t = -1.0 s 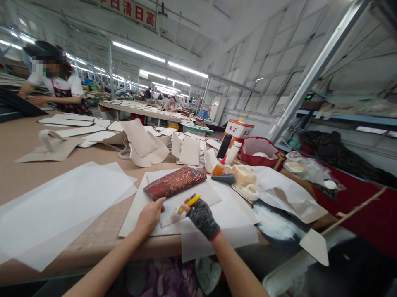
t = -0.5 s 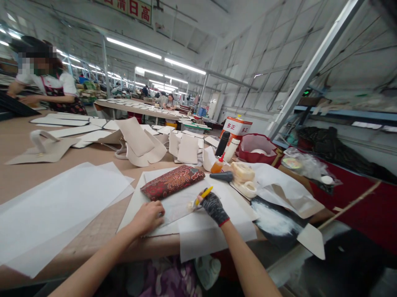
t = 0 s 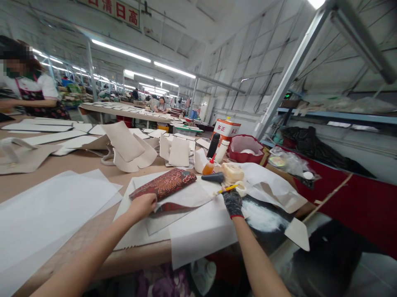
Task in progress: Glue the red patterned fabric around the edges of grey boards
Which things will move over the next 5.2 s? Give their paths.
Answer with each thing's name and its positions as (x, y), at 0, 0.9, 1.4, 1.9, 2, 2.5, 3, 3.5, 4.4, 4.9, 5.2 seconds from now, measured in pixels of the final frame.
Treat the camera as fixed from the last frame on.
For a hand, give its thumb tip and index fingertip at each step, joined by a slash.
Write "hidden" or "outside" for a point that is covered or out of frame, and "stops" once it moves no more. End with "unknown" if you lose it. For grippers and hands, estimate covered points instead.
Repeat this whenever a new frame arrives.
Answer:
yellow-handled glue brush: (226, 190) (202, 200) (177, 208) (170, 215) (187, 206) (225, 190) (221, 194) (241, 195) (192, 204) (227, 189) (180, 211)
left hand: (153, 203)/(155, 206) (151, 215)/(156, 210) (149, 214)/(155, 208) (153, 216)/(155, 217) (155, 223)/(155, 223) (153, 205)/(154, 209) (140, 194)/(141, 192) (162, 223)/(163, 220) (156, 217)/(158, 216) stops
right hand: (221, 187)/(223, 191) (197, 199)/(199, 200) (170, 211)/(172, 209) (170, 213)/(170, 212) (186, 205)/(186, 204) (221, 186)/(223, 189) (215, 191)/(217, 194) (239, 192)/(239, 193) (192, 202)/(192, 202) (222, 188)/(223, 189) (180, 208)/(181, 206)

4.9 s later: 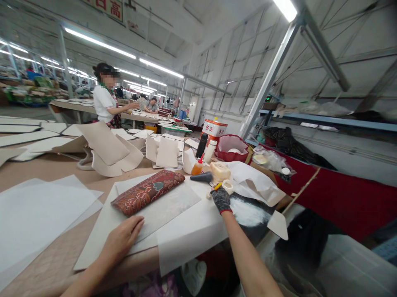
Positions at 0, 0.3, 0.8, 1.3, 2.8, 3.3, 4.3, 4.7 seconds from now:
yellow-handled glue brush: (215, 189) (168, 215) (152, 223) (150, 221) (183, 202) (150, 222) (211, 190) (210, 191)
left hand: (142, 224)/(144, 222) (141, 224)/(143, 221) (137, 222)/(141, 216) (132, 220)/(138, 215) (131, 209)/(136, 202) (132, 218)/(137, 211) (139, 224)/(140, 230) (138, 210)/(141, 212)
right hand: (210, 188)/(212, 189) (167, 212)/(168, 210) (150, 223)/(150, 221) (141, 226)/(146, 224) (180, 201)/(181, 201) (150, 220)/(151, 218) (205, 188)/(206, 191) (206, 189)/(208, 195)

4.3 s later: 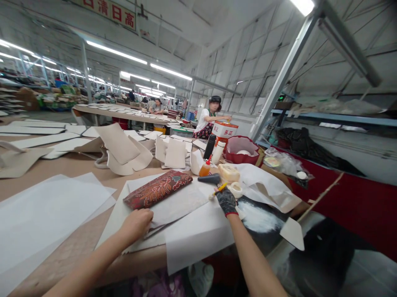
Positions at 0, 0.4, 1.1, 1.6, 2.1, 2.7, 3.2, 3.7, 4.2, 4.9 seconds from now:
yellow-handled glue brush: (218, 191) (218, 192) (199, 201) (184, 208) (163, 216) (169, 212) (210, 190) (210, 193) (187, 206) (176, 212)
left hand: (148, 221)/(149, 226) (147, 207)/(150, 209) (137, 200)/(141, 199) (145, 210)/(150, 204) (143, 216)/(149, 209) (145, 219)/(151, 213) (150, 226)/(150, 231) (150, 222)/(150, 228) (150, 225)/(150, 232) (146, 229)/(149, 234)

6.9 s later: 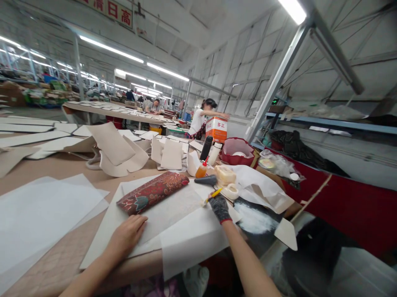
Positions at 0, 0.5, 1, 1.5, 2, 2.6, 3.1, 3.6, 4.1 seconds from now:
yellow-handled glue brush: (212, 196) (195, 200) (164, 217) (157, 222) (213, 194) (168, 222) (188, 206) (153, 226) (165, 220)
left hand: (146, 224)/(148, 222) (143, 223)/(147, 219) (138, 221)/(144, 214) (140, 225)/(146, 221) (142, 228)/(143, 234) (129, 202)/(133, 196) (139, 223)/(145, 216) (137, 224)/(143, 215) (141, 226)/(146, 221)
right hand: (205, 194)/(207, 196) (191, 199)/(193, 200) (162, 219)/(163, 216) (150, 229)/(153, 226) (212, 190)/(213, 194) (169, 220)/(171, 217) (185, 205)/(187, 205) (148, 228)/(152, 227) (167, 218)/(169, 215)

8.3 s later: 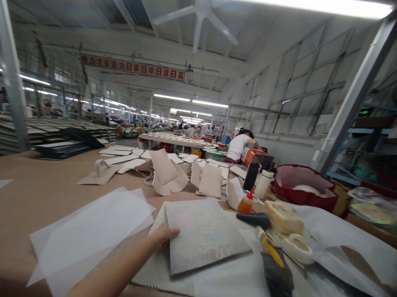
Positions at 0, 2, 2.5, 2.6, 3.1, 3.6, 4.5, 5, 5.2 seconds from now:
yellow-handled glue brush: (269, 246) (215, 133) (242, 215) (246, 228) (242, 214) (264, 220) (310, 232) (327, 256) (335, 269)
stack of red patterned fabric with grey backing: (203, 233) (195, 177) (204, 230) (206, 235) (205, 226) (204, 229) stops
left hand: (180, 230)/(176, 231) (185, 229)/(178, 212) (179, 229)/(180, 223) (181, 234)/(179, 226) (179, 238)/(179, 226) (181, 238)/(182, 234) (184, 233)/(188, 231) unknown
right hand: (256, 244)/(260, 237) (210, 141)/(210, 136) unknown

